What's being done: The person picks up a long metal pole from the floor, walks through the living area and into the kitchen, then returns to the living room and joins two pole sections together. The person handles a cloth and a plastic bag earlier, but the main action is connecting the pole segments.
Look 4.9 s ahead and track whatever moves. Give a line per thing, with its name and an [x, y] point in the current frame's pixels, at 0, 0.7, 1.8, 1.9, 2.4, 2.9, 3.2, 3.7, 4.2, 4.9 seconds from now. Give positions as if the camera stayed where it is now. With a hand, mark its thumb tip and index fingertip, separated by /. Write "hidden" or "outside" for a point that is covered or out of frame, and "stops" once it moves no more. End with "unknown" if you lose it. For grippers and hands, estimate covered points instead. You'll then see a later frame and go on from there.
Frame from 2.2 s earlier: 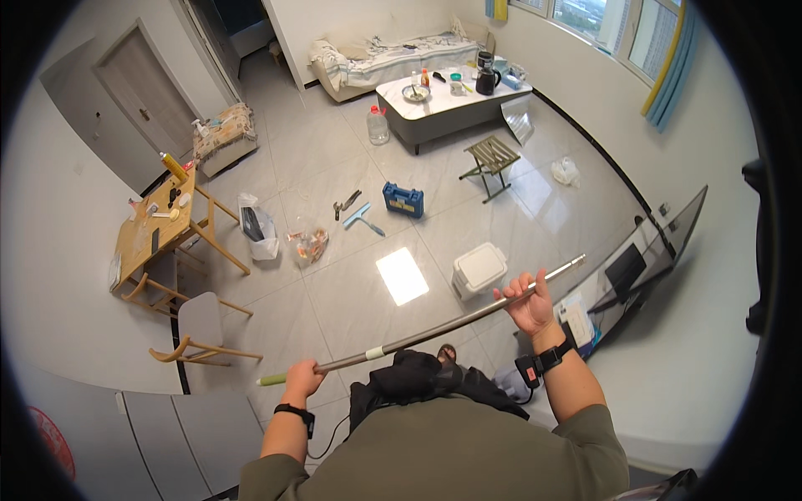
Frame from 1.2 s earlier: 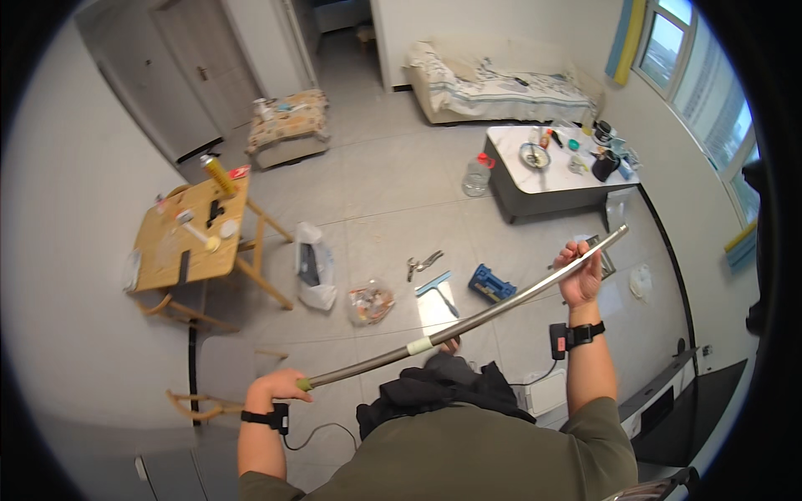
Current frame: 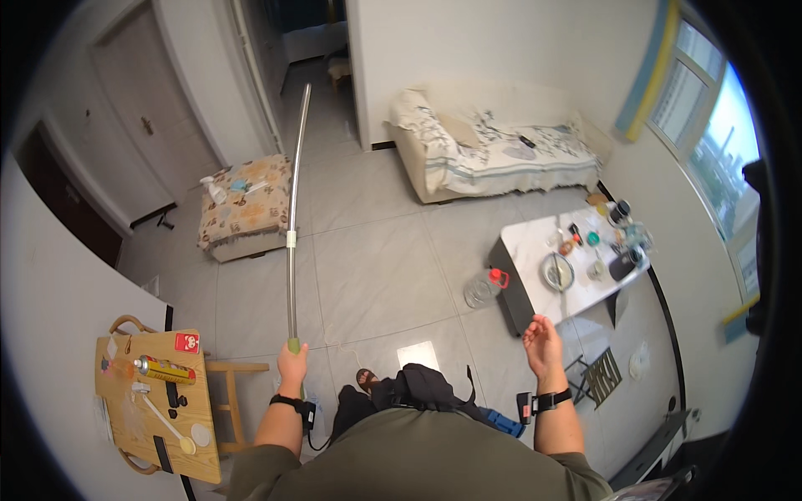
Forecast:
long metal pole with green grip: [292, 223] [189, 220] [117, 238] [115, 238] [122, 219] [138, 216] [145, 212] [152, 194] [163, 180] [168, 155]
white wooden door with brass handle: [160, 110] [160, 110] [160, 110] [160, 110] [160, 110] [160, 110] [160, 110] [160, 110] [165, 97] [191, 83]
left hand: [310, 349]/[301, 350] [241, 297]/[238, 307] [164, 292]/[165, 300] [157, 290]/[159, 297] [134, 263]/[132, 271] [129, 252]/[128, 256] [128, 242]/[127, 246] [131, 220]/[131, 224] [133, 206]/[133, 210] [156, 170]/[154, 175]
right hand: [545, 317]/[536, 317] [356, 186]/[355, 189] [176, 201]/[178, 203] [164, 201]/[166, 205] [141, 182]/[142, 187] [153, 164]/[155, 167] [159, 148]/[163, 149] [150, 135]/[152, 128] [151, 134]/[154, 133] [180, 102]/[185, 102]

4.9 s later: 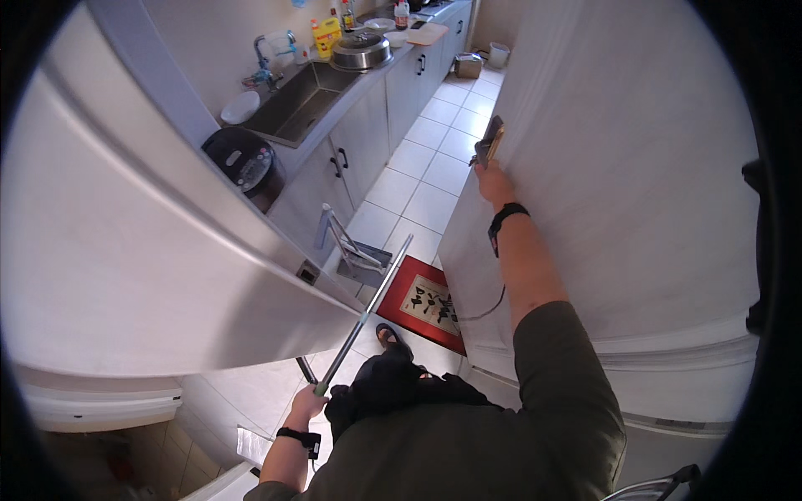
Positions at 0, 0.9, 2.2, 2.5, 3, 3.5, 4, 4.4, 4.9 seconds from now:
long metal pole with green grip: [367, 313] [417, 192] [444, 97] [450, 86] [450, 62] [451, 52] [447, 37] [473, 33] [512, 18]
short mop pole with pale green head: hidden hidden [589, 146] [589, 146] [592, 156] [585, 142] [578, 105] [564, 89] [535, 79]
white wooden door with brass handle: [589, 213] [635, 210] [640, 179] stops
left hand: [329, 400]/[317, 392] [381, 257]/[374, 254] [407, 113]/[404, 113] [417, 101]/[414, 101] [422, 85]/[416, 85] [426, 82]/[421, 83] [421, 85]/[416, 85] [431, 85]/[424, 86] [467, 79]/[463, 77]
right hand: [478, 165]/[488, 170] [581, 171]/[579, 176] [578, 121]/[591, 134] [596, 118]/[609, 130] [612, 123]/[618, 133] [603, 112]/[601, 118] [595, 78]/[594, 83] [579, 58]/[579, 63] [546, 45]/[545, 47]

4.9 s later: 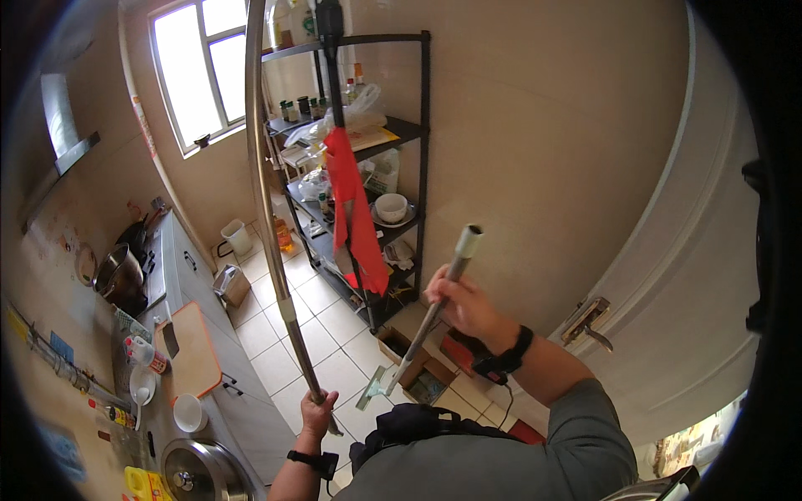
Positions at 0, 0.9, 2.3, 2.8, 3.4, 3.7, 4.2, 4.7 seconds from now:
long metal pole with green grip: [267, 232] [260, 218] [237, 247] [195, 227] [186, 267] [195, 284] [219, 302] [212, 283]
short mop pole with pale green head: [429, 319] [347, 366] [308, 385] [291, 391] [297, 401] [308, 407] [315, 399] [309, 388]
white wooden door with brass handle: [664, 326] [664, 326] [664, 326] [663, 336] [661, 325] [666, 319] [674, 301] [671, 297]
left hand: [336, 395]/[329, 396] [373, 405]/[368, 398] [334, 392]/[326, 385] [321, 392]/[312, 387] [323, 398]/[314, 394] [326, 403]/[318, 401] [320, 403]/[313, 403] [308, 395]/[301, 396]
right hand: [440, 282]/[439, 284] [366, 366]/[367, 355] [511, 374]/[509, 376] [568, 351]/[575, 338] [587, 337]/[595, 330] [591, 336]/[599, 327] [594, 341]/[606, 323] [593, 342]/[609, 329]

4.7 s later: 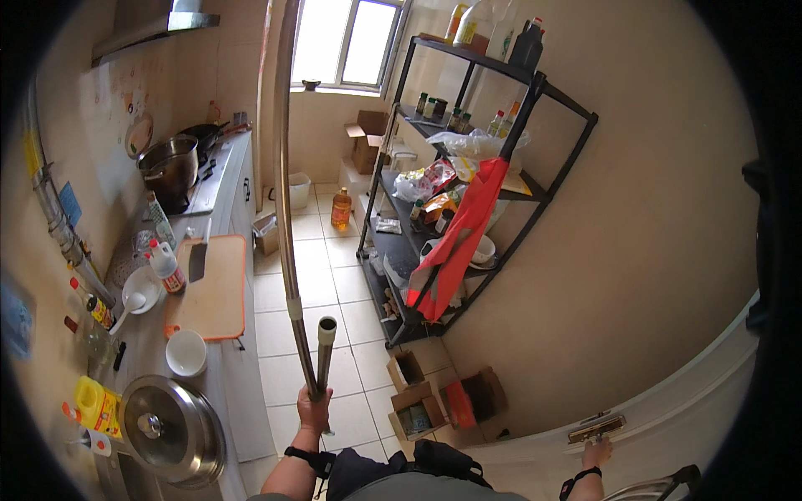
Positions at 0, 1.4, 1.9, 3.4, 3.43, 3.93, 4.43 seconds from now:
long metal pole with green grip: [284, 232] [280, 205] [286, 214] [307, 222] [307, 222] [295, 239] [343, 297]
short mop pole with pale green head: [322, 378] [318, 376] [319, 378] [333, 380] [334, 380] [343, 397] [407, 448]
white wooden door with brass handle: [664, 432] [641, 433] [652, 437] [627, 406] [628, 406] [640, 416] [651, 415]
left hand: [330, 391]/[322, 388] [329, 392]/[322, 388] [329, 394]/[323, 391] [339, 399]/[331, 399] [340, 400]/[331, 400] [357, 415]/[349, 413] [426, 461]/[417, 458]
right hand: [590, 445]/[606, 439] [588, 441]/[606, 436] [591, 440]/[608, 434] [595, 427]/[603, 430] [596, 426]/[604, 429] [591, 429]/[596, 425] [586, 431]/[590, 433]

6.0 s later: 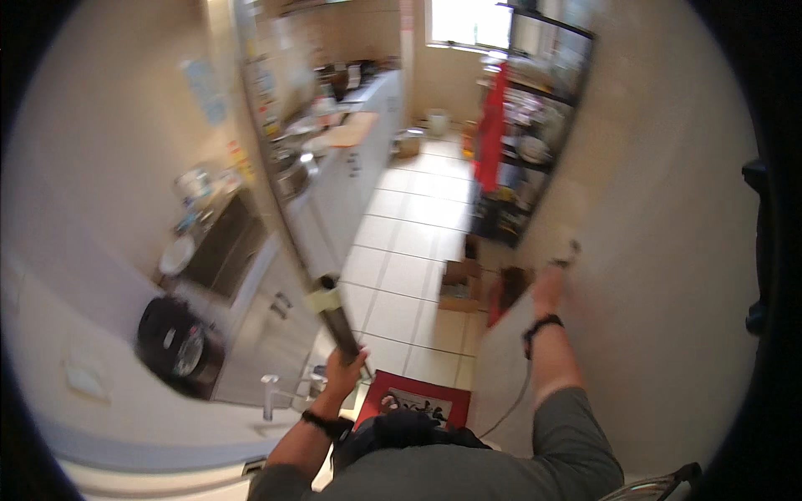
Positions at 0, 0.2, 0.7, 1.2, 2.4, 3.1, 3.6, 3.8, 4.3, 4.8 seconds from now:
long metal pole with green grip: [276, 207] [230, 180] [363, 271] [456, 384] outside outside hidden hidden hidden hidden
short mop pole with pale green head: [348, 338] [343, 372] [363, 446] outside outside outside hidden hidden hidden hidden
white wooden door with brass handle: [639, 282] [650, 304] [630, 300] [557, 326] outside outside outside outside hidden hidden
left hand: [367, 353]/[362, 348] [365, 387]/[360, 381] [378, 459]/[376, 451] outside outside outside unknown
right hand: [543, 272]/[547, 272] [535, 269]/[538, 274] [482, 275]/[485, 276] [422, 303]/[430, 301] [280, 440]/[284, 428] [286, 456]/[290, 444] outside unknown

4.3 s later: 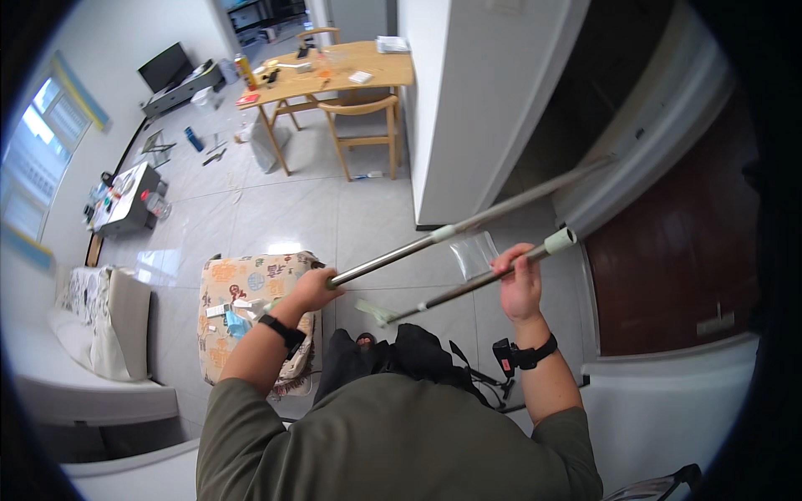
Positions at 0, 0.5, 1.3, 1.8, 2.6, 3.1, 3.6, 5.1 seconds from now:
long metal pole with green grip: [466, 225] [251, 183] [232, 166] [209, 154] [121, 152] [114, 181] [76, 185] [70, 161]
short mop pole with pale green head: [474, 284] [417, 225] [290, 103] [269, 100] [184, 110] [145, 137] [131, 150] [133, 135]
left hand: [345, 293]/[334, 284] [225, 314]/[218, 321] [196, 301]/[190, 308] [176, 282]/[171, 286] [76, 229]/[74, 238] [113, 199]/[114, 198] [66, 188]/[74, 184] [67, 162]/[73, 162]
right hand: [519, 258]/[509, 258] [406, 178]/[412, 182] [285, 61]/[285, 65] [252, 77]/[251, 81] [175, 92]/[177, 94] [132, 143]/[133, 144] [127, 156]/[132, 155] [118, 154]/[121, 157]

